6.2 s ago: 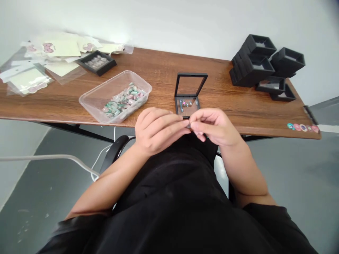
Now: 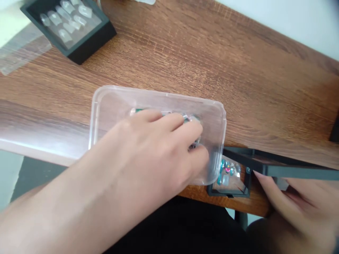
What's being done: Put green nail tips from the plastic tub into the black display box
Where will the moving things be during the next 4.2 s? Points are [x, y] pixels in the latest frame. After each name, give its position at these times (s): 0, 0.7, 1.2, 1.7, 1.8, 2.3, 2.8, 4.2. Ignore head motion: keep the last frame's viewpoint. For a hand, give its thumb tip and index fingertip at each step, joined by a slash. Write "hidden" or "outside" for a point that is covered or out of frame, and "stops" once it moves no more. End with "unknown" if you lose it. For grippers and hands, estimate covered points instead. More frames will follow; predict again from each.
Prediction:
grey-green nail tip: hidden hidden hidden outside [265, 253] [253, 236] [258, 237] [235, 181]
left hand: [172, 153]/[185, 157] [200, 155]/[181, 167] unknown
right hand: [262, 174]/[258, 179] [263, 176]/[266, 183] [260, 175]/[262, 175] outside/[269, 253] outside/[267, 252] [252, 247]/[253, 231] [264, 252]/[254, 230] [240, 183]/[237, 184]

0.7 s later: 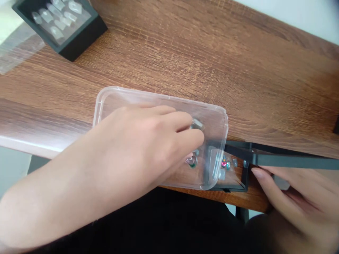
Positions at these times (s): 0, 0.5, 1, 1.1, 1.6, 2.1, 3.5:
grey-green nail tip: hidden hidden [261, 251] [259, 247] [247, 230] [252, 231] [231, 176]
right hand: [260, 170]/[263, 177] [258, 170]/[258, 169] outside/[263, 246] outside/[260, 246] [246, 241]/[247, 225] [257, 245]/[248, 224] [235, 177]/[232, 179]

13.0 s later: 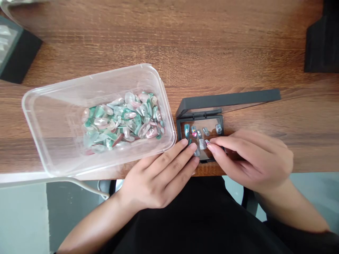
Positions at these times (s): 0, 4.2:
black hinged display box: [202, 128] [268, 6]
left hand: [188, 170]/[198, 159] [111, 156]/[108, 133]

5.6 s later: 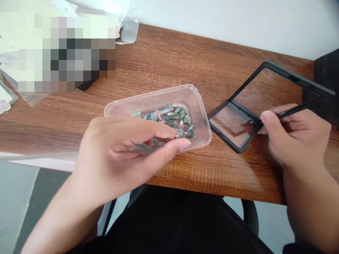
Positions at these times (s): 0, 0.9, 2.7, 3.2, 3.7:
black hinged display box: [252, 113] [247, 149] [245, 151] stops
glossy green nail tip: [180, 135] [252, 181] [229, 216] [239, 206] [257, 193]
left hand: [180, 143]/[171, 146] [258, 196]/[246, 192] [243, 244]/[219, 227] [244, 229]/[234, 221] [268, 205]/[249, 210]
right hand: [261, 116]/[261, 120] [271, 161]/[285, 169] unknown

